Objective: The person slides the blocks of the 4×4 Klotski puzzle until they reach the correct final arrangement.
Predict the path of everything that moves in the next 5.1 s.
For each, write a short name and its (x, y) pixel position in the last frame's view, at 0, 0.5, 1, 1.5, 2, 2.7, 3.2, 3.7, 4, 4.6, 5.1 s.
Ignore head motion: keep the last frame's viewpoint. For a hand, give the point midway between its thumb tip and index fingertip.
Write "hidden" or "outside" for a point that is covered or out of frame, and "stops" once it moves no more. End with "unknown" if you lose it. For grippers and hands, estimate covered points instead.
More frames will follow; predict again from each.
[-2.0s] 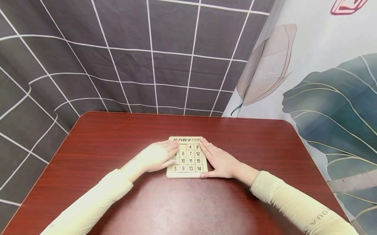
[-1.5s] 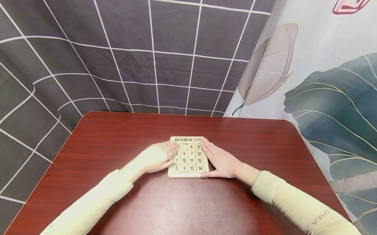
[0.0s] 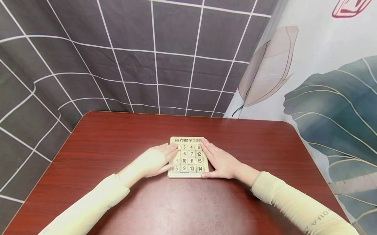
number 5 tile: (177, 168) (177, 168) (177, 168) (177, 168) (177, 161) (177, 160) (177, 160) (177, 160) (177, 160) hidden hidden
number 14 tile: (200, 168) (200, 168) (200, 168) (200, 168) (200, 168) (200, 168) (200, 168) (200, 168) (200, 168) (200, 168) (193, 169)
left hand: (177, 160) (177, 166) (177, 166) (176, 176) (178, 170) (178, 178) (182, 176) (188, 178) (183, 178) (197, 178) (190, 177)

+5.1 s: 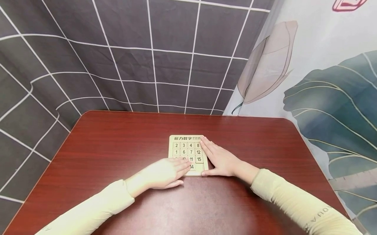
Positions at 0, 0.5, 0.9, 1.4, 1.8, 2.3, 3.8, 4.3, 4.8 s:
number 15 tile: (199, 159) (199, 160) (199, 166) stops
left hand: (189, 176) (197, 169) (199, 175) (197, 164) (197, 164) (198, 169) (193, 155) (197, 154) (193, 153)

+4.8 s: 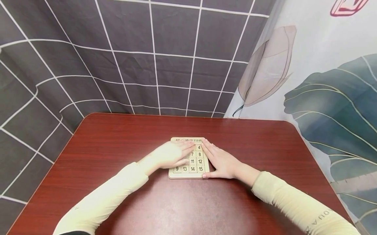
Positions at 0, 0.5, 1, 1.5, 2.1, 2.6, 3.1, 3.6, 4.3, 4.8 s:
left hand: (194, 155) (187, 155) (192, 156) (178, 155) (184, 155) (178, 161) (177, 157) (176, 161) (176, 164) (175, 177)

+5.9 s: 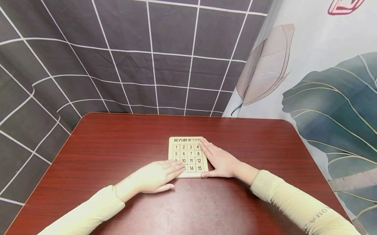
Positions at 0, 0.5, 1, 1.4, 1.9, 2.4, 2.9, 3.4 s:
number 14 tile: (191, 168) (191, 168) (191, 168) (191, 168) (184, 168) stops
number 15 tile: (200, 168) (200, 168) (200, 168) (200, 168) (200, 168) (199, 168) (193, 168) (192, 169)
left hand: (181, 179) (174, 180) (183, 179) (187, 178) (181, 179) (196, 180) (190, 180) (179, 169)

